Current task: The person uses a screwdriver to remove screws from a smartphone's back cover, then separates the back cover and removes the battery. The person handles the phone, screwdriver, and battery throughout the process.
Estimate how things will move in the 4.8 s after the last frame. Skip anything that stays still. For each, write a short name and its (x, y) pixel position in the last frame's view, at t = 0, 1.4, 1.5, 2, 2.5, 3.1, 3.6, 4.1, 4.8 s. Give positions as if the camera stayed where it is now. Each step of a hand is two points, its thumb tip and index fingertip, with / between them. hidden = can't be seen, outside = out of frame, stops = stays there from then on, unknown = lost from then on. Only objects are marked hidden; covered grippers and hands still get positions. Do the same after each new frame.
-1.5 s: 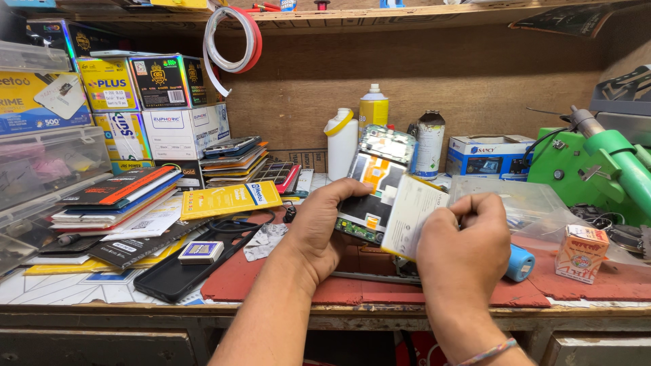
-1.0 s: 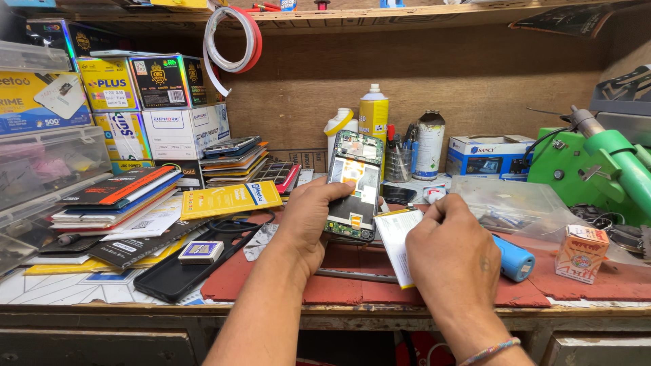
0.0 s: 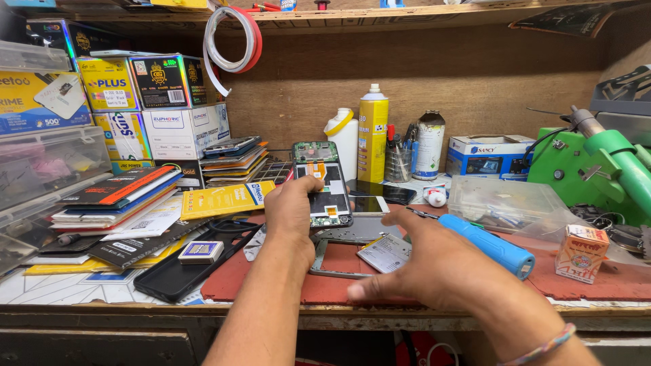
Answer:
opened smartphone with exposed circuit board: (322, 184) (324, 186) (330, 191) (349, 211) (351, 229) (352, 255) (361, 268) (363, 273) (363, 273)
white phone battery with yellow edges: (387, 253) (391, 212) (403, 209) (415, 267) (414, 246) (427, 240) (435, 227) (395, 218) (403, 228)
left hand: (318, 180)/(328, 179) (320, 183)/(332, 180) (324, 183)/(337, 185) (338, 200)/(341, 195) (335, 213)/(342, 211) (331, 238)/(326, 236) (344, 249)/(358, 239) (357, 235)/(346, 239) (367, 215)/(358, 221)
right hand: (355, 298)/(392, 220) (399, 198)/(403, 179) (424, 196)/(420, 175) (427, 246)/(424, 238) (389, 273)/(416, 209) (411, 265)/(424, 219) (436, 233)/(442, 212) (403, 213)/(407, 206) (498, 211)/(506, 190)

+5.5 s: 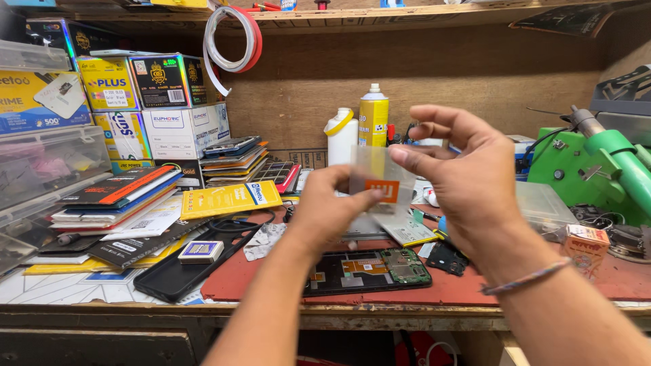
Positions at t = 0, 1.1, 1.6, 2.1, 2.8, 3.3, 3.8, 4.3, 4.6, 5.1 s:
opened smartphone with exposed circuit board: (364, 270) (364, 270) (364, 270) (364, 270) (411, 277) (404, 264) (394, 271) (404, 272) (396, 264) (396, 263)
clear plastic pouch with orange Mi logo: (381, 183) (405, 176) (441, 198) (398, 225) (426, 240) (429, 231) stops
left hand: (385, 191)/(381, 180) (321, 233)/(321, 232) (337, 226)/(327, 226) (391, 213)/(390, 213) (423, 260)/(414, 252) (429, 295)/(420, 260) (378, 247)/(387, 237) (401, 272)/(407, 254) (406, 285)/(410, 266) (407, 287)/(411, 269)
right hand: (401, 154)/(415, 116) (415, 177)/(427, 174) (459, 204)/(480, 163) (395, 198)/(393, 201) (427, 201)/(424, 198) (438, 200)/(434, 199) (451, 210)/(448, 198) (442, 214)/(436, 207) (445, 214)/(438, 211) (446, 210)/(437, 205)

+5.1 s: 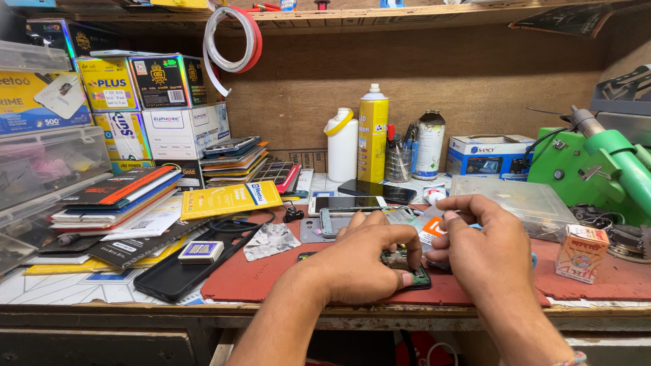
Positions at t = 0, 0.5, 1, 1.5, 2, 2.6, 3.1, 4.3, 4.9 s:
opened smartphone with exposed circuit board: (397, 262) (399, 263) (399, 265) (404, 264) (401, 260) (365, 282) (358, 274) stops
left hand: (409, 287)/(412, 269) (411, 288)/(414, 269) (425, 306)/(418, 267) (426, 307)/(422, 268) (433, 305)/(412, 277) (419, 303)/(417, 277) (378, 307)/(410, 280) (393, 304)/(407, 276) (389, 306)/(407, 276)
right hand: (447, 210)/(438, 205) (448, 211)/(437, 204) (449, 211)/(438, 205) (449, 212)/(438, 205) (447, 223)/(442, 216) (453, 224)/(442, 219) (451, 224)/(443, 220) (464, 225)/(452, 216) (464, 226)/(452, 217)

